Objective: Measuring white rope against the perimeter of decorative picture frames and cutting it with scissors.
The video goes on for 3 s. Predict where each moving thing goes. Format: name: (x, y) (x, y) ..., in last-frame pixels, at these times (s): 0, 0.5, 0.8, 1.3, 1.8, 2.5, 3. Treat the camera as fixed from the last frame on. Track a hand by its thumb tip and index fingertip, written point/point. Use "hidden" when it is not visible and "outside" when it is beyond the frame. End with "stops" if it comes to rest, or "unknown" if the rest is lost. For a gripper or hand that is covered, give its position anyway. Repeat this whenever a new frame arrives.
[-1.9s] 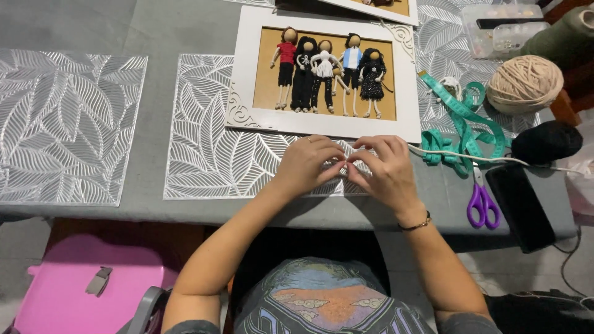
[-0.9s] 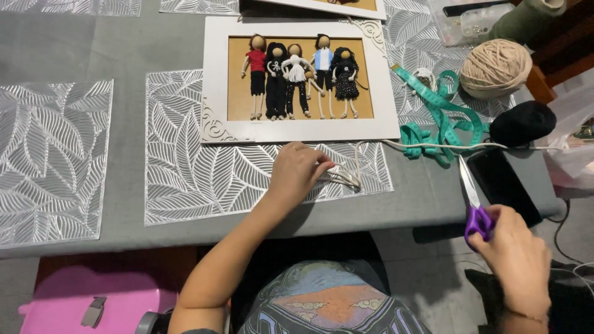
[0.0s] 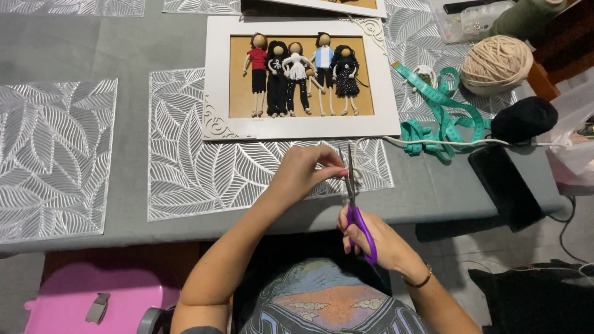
purple-handled scissors: (354, 210) (355, 204) (356, 203) (358, 203) (437, 184) (441, 186) (441, 186)
long white rope: (408, 143) (409, 144) (409, 142) (410, 141) (409, 142) (449, 129) (458, 134)
short white rope piece: hidden hidden hidden hidden (326, 176) (297, 169) (297, 169)
left hand: (347, 175)/(342, 169) (351, 176)/(348, 171) (353, 177)/(351, 172) (359, 178)/(356, 174) (344, 166)/(345, 155) (373, 186)/(376, 179) (413, 185)/(411, 181)
right hand: (344, 224)/(343, 232) (338, 219)/(343, 222) (337, 218)/(347, 227) (341, 222)/(346, 222) (433, 210)/(443, 180) (470, 132)/(488, 116) (511, 160)/(511, 152)

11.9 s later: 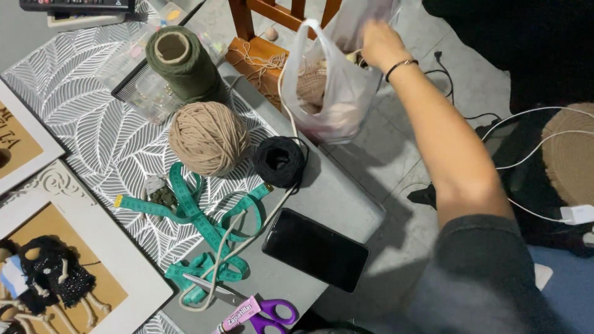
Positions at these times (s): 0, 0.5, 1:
translucent plastic bag of craft supplies: (329, 83) (382, 95) (385, 85)
right hand: (372, 46)/(369, 47) (400, 70)/(403, 62) (430, 56)/(438, 48)

